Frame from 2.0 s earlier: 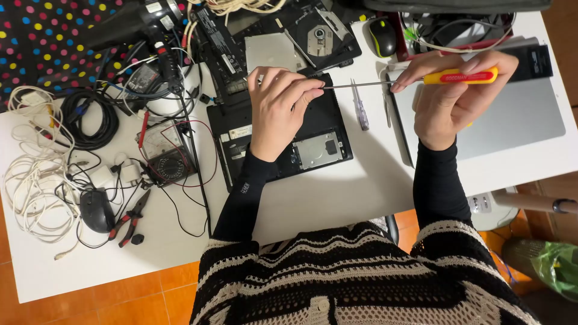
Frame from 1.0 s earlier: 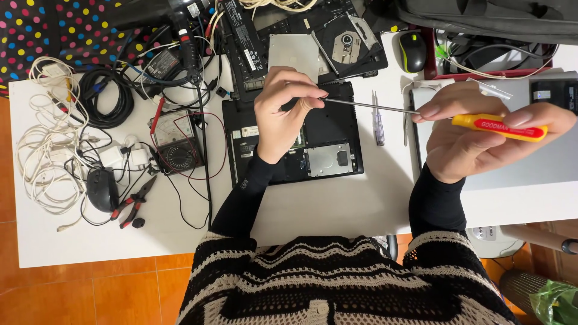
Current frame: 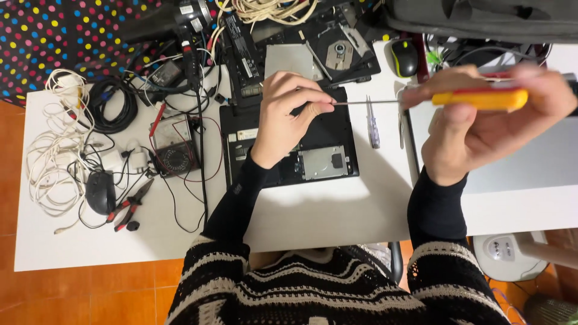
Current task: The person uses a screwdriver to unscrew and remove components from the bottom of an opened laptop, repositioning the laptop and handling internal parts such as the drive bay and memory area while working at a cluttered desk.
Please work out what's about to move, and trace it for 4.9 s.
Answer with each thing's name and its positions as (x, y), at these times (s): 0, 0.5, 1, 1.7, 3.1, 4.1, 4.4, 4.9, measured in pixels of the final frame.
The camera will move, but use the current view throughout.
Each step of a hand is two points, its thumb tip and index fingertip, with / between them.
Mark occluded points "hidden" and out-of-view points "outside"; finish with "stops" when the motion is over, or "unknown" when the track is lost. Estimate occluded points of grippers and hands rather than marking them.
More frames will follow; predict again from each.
yellow and red screwdriver: (434, 99) (366, 92) (301, 115) (278, 101) (282, 102) (284, 109) stops
left hand: (332, 105)/(327, 98) (330, 107)/(324, 101) (300, 142)/(296, 139) (292, 148)/(288, 143) (294, 150)/(290, 147) stops
right hand: (457, 115)/(503, 83) (418, 105)/(441, 83) (304, 112)/(310, 101) (285, 109)/(274, 91) (286, 112)/(277, 94) (288, 120)/(289, 101) (285, 119)/(275, 97) (283, 116)/(280, 105)

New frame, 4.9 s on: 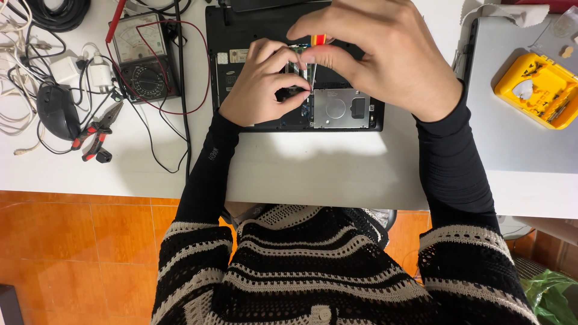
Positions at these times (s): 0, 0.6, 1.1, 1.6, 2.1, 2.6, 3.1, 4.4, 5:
yellow and red screwdriver: (318, 42) (319, 50) (323, 46) (324, 45) (329, 43) (325, 54) (322, 61) (318, 65) (322, 61)
left hand: (306, 95)/(303, 90) (306, 95)/(300, 90) (308, 92)/(300, 87) (307, 94)/(300, 89) (315, 123)/(302, 90) (313, 138)/(303, 93) stops
right hand: (308, 54)/(306, 34) (328, 53)/(312, 25) (320, 55)/(300, 19) (319, 62)/(304, 19) (321, 59)/(313, 33) (321, 70)/(314, 46) (337, 62)/(322, 47) (312, 73)/(305, 55) (321, 73)/(314, 51)

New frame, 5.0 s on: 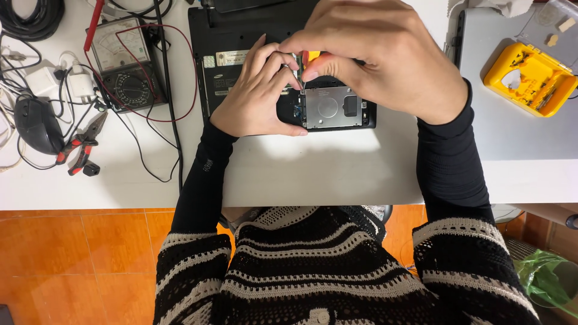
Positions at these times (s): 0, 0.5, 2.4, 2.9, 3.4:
left hand: (305, 134)/(293, 90) (309, 134)/(294, 88) (290, 134)/(274, 93) (274, 137)/(252, 109) (265, 144)/(247, 109)

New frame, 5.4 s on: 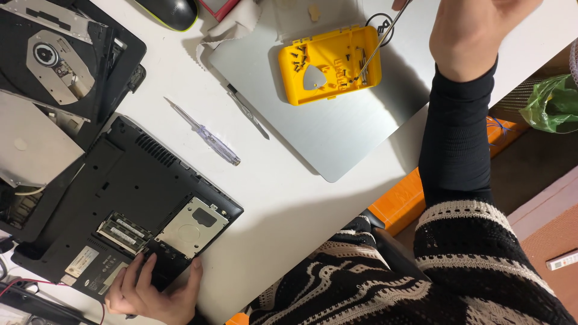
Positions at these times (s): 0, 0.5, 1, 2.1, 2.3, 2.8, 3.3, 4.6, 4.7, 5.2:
yellow and red screwdriver: hidden hidden outside (172, 111) (172, 112) (176, 119) (174, 136) (176, 143) (170, 143) (57, 228)
left hand: (194, 257)/(153, 259) (194, 255)/(152, 260) (198, 247)/(165, 248) (138, 197)/(114, 197) (137, 196)/(121, 196) (119, 205)/(111, 203) (115, 207)/(109, 199) (110, 203)/(105, 197) stops

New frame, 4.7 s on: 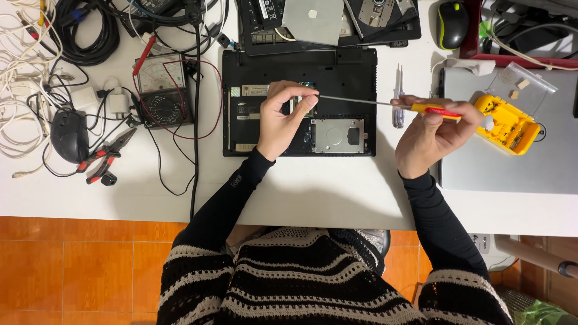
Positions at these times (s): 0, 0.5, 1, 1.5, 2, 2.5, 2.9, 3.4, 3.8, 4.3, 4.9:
yellow and red screwdriver: (413, 107) (375, 78) (358, 101) (342, 107) (328, 111) (324, 115) (323, 118) (322, 124) (317, 134) (314, 140) (321, 139)
left hand: (316, 98)/(314, 94) (311, 98)/(308, 94) (324, 126)/(322, 120) (317, 150)/(318, 140) (314, 151)/(315, 143) (312, 150)/(313, 143) (312, 151)/(314, 141) (311, 150)/(310, 138) (310, 154)/(308, 141) (306, 155)/(308, 142) (305, 159)/(309, 145)
right hand: (435, 111)/(452, 107) (399, 85)/(430, 58) (371, 110)/(382, 89) (348, 116)/(346, 91) (322, 122)/(322, 98) (321, 125)/(321, 102) (317, 130)/(315, 103) (313, 140)/(314, 111) (313, 150)/(304, 125) (313, 154)/(302, 136) (320, 150)/(303, 126)

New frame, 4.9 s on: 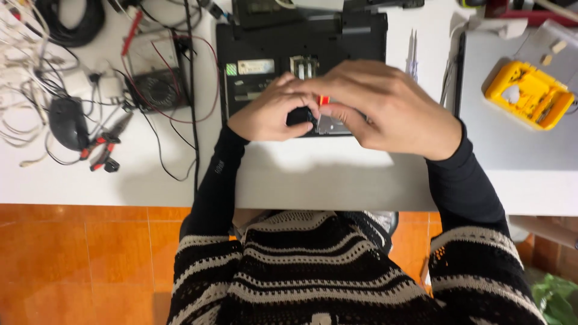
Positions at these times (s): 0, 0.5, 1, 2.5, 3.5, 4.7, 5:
yellow and red screwdriver: (323, 102) (322, 112) hidden (321, 126) hidden (331, 126) hidden
left hand: (310, 130)/(313, 114) (309, 131)/(313, 112) (310, 132)/(310, 118) (311, 133)/(312, 115) (310, 132)/(313, 105) (311, 132)/(321, 96) (312, 134)/(321, 96)
right hand: (322, 114)/(303, 88) (318, 124)/(304, 105) (316, 132)/(300, 114) (319, 143)/(300, 120) (335, 125)/(314, 116) (335, 131)/(320, 118) (335, 135)/(322, 122)

